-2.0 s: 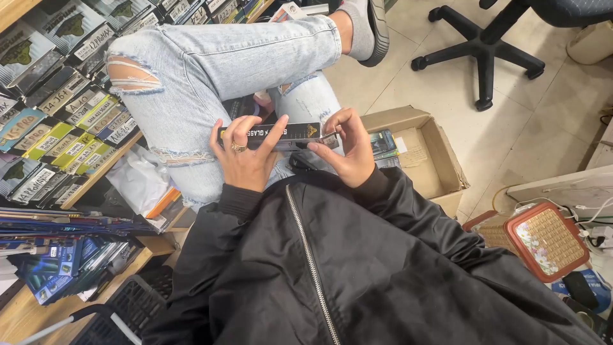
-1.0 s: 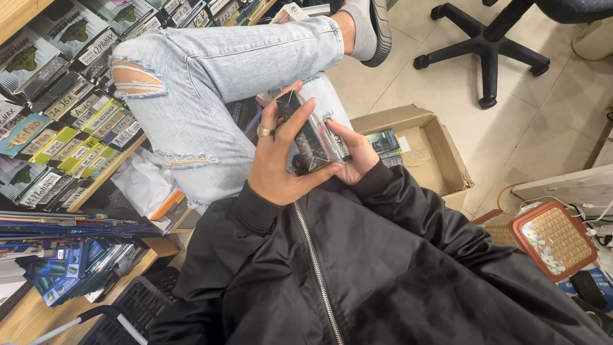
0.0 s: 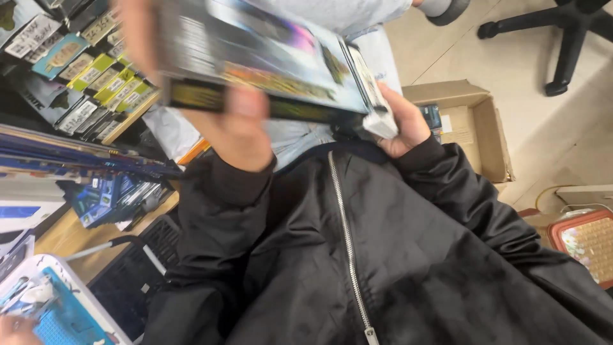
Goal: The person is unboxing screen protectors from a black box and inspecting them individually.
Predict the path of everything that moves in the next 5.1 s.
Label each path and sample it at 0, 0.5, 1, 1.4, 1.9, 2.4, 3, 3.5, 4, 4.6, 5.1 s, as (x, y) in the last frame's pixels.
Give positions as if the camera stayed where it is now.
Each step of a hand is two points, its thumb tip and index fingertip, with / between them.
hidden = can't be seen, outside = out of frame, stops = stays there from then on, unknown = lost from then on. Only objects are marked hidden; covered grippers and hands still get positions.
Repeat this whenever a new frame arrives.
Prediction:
black anti-static screen protector box: (263, 62) (313, 166) (338, 172) (349, 175) (307, 186) (305, 191) (444, 69) (448, 164) (436, 161) hidden hidden
stack of white-sleeved screen protectors: (372, 94) (362, 83) (325, 93) (315, 100) (290, 95) (262, 95) (238, 92) (260, 113) (264, 112) (267, 109) (276, 97)
left hand: (239, 114)/(176, 70) (316, 91)/(336, 90) (341, 114)/(336, 69) (333, 109)/(293, 49) (282, 87)/(243, 48) (242, 81)/(239, 47) (208, 72)/(224, 48) (238, 84)/(253, 68) (249, 84)/(273, 79) (238, 89)/(253, 76) (244, 88)/(257, 87)
right hand: (378, 88)/(356, 81) (389, 83)/(376, 75) (360, 101)/(346, 90) (353, 113)/(335, 94) (341, 158)/(325, 123) (339, 153)/(320, 133) (473, 74)/(456, 63) (468, 170)/(459, 173) (476, 104)/(478, 103) (295, 126)/(284, 106) (301, 112)/(291, 90)

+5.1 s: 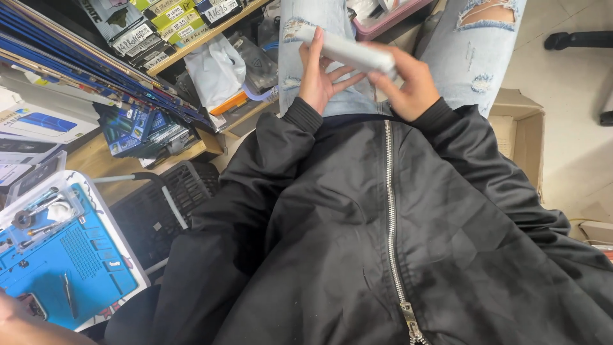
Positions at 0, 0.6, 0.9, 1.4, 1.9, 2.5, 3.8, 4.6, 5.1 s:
stack of white-sleeved screen protectors: (347, 52) (372, 61) (370, 64) (365, 65) (370, 60) (372, 60) (370, 60) (343, 107) (345, 59)
single white protective sleeve: hidden hidden hidden hidden hidden hidden (376, 52) (378, 65) (405, 52)
black screen protector with gold print: hidden hidden hidden hidden hidden hidden (421, 26) (420, 20) (455, 9)
left hand: (320, 33)/(325, 40) (378, 93)/(357, 34) (381, 96)/(359, 37) (369, 93)/(357, 32) (362, 93)/(354, 33) (365, 92)/(357, 32) (366, 91)/(358, 29) (363, 65)/(389, 85) (341, 50)/(355, 52)
right hand: (371, 72)/(366, 47) (408, 40)/(394, 43) (405, 42)/(386, 49) (385, 54)/(388, 42) (412, 34)/(401, 44) (415, 32)/(403, 51) (397, 43)/(387, 47) (402, 46)/(396, 35) (456, 14)/(444, 4)

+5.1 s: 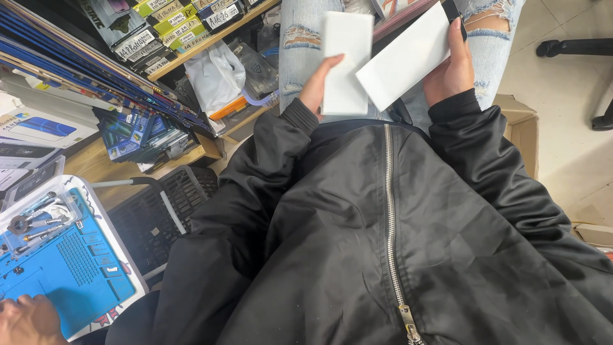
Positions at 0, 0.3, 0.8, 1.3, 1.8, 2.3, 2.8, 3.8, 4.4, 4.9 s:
stack of white-sleeved screen protectors: (346, 64) (348, 62) (349, 92) (356, 103) (351, 100) (353, 98) (356, 108) (355, 99) stops
single white protective sleeve: (404, 58) (396, 63) (395, 53) (380, 62) (367, 52) (349, 43) (356, 53) (344, 39) (349, 48) (343, 45)
black screen protector with gold print: (453, 16) (440, 22) (441, 16) (429, 25) (441, 24) (413, 34) (399, 44) (383, 28) (391, 37) (385, 33)
left hand: (341, 56)/(355, 57) (338, 55)/(350, 51) (342, 53)/(362, 56) (367, 76)/(368, 84) (352, 60)/(353, 50) (338, 50)/(338, 42) (358, 67)/(361, 54) (345, 55)/(347, 52) (352, 61)/(356, 52) (346, 57)/(347, 48)
right hand: (454, 22)/(442, 12) (443, 26)/(425, 24) (449, 25)/(433, 22) (438, 28)/(426, 35) (486, 14)/(460, 12) (455, 18)/(432, 16) (430, 29)/(446, 3) (381, 73)/(367, 76) (420, 34)/(429, 3) (377, 77)/(355, 65)

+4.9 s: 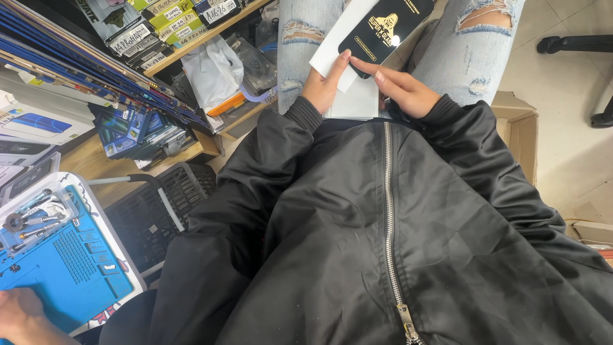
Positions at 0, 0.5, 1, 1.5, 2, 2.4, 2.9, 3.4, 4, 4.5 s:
black screen protector with gold print: (385, 28) (393, 37) (393, 38) (395, 39) (397, 41) (392, 34) (398, 40) (394, 39) (382, 24) (390, 31)
left hand: (346, 53)/(346, 43) (354, 58)/(357, 47) (355, 60)/(360, 50) (355, 61)/(358, 50) (357, 62)/(363, 50) (354, 59)/(355, 51) (357, 61)/(360, 50) (355, 60)/(359, 45) (344, 51)/(346, 42) (350, 55)/(355, 44)
right hand: (377, 74)/(355, 60) (439, 21)/outside (400, 43)/(397, 10) (385, 64)/(366, 46) (426, 26)/outside (384, 60)/(380, 25) (392, 55)/(373, 38) (417, 30)/outside (376, 78)/(354, 67) (420, 31)/(400, 16)

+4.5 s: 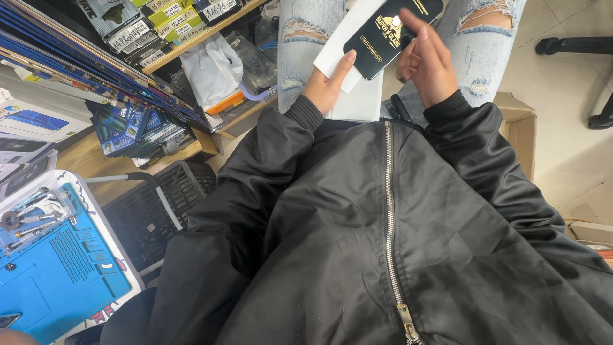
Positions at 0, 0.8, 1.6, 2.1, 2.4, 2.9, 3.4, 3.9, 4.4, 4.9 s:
single white protective sleeve: (345, 40) (342, 38) (343, 37) (351, 43) (350, 41) (351, 40) (353, 41) (349, 39) (357, 41) (358, 44)
black screen protector with gold print: (392, 31) (386, 27) (387, 24) (396, 33) (394, 32) (396, 31) (398, 34) (393, 30) (400, 38) (402, 41)
left hand: (351, 55)/(356, 43) (347, 52)/(348, 41) (346, 51)/(344, 40) (356, 58)/(362, 49) (355, 58)/(360, 47) (356, 58)/(360, 59) (357, 59)/(364, 50) (354, 57)/(359, 48) (359, 62)/(364, 54) (361, 63)/(366, 50)
right hand: (421, 31)/(401, 16) (401, 47)/(396, 14) (397, 51)/(395, 85) (430, 26)/outside (401, 44)/(405, 6) (387, 63)/(374, 38) (424, 27)/outside (384, 64)/(375, 33) (409, 38)/(397, 13) (429, 25)/outside

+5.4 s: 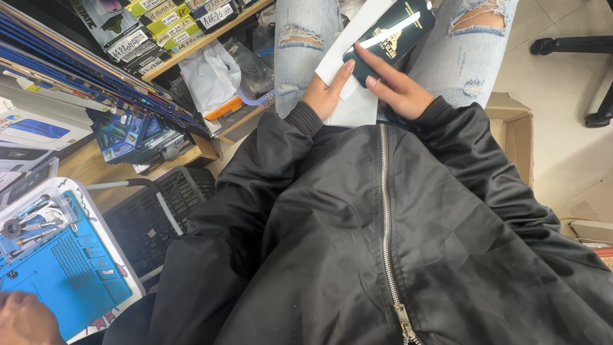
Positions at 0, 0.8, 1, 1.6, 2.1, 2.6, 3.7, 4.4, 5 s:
single white protective sleeve: (346, 46) (341, 42) (341, 41) (337, 39) (332, 37) (340, 41) (348, 44) stops
black screen protector with gold print: (389, 40) (384, 33) (383, 33) (378, 30) (371, 25) (383, 33) (387, 39) stops
left hand: (351, 65)/(355, 58) (345, 60)/(348, 49) (345, 59)/(346, 48) (341, 58)/(342, 46) (337, 55)/(340, 47) (344, 59)/(346, 51) (350, 65)/(354, 54) stops
right hand: (369, 79)/(359, 47) (407, 39)/(385, 24) (420, 29)/(407, 6) (389, 51)/(391, 15) (366, 93)/(349, 66) (385, 60)/(364, 59) (368, 84)/(357, 51) (414, 33)/(404, 11) (396, 48)/(414, 67)

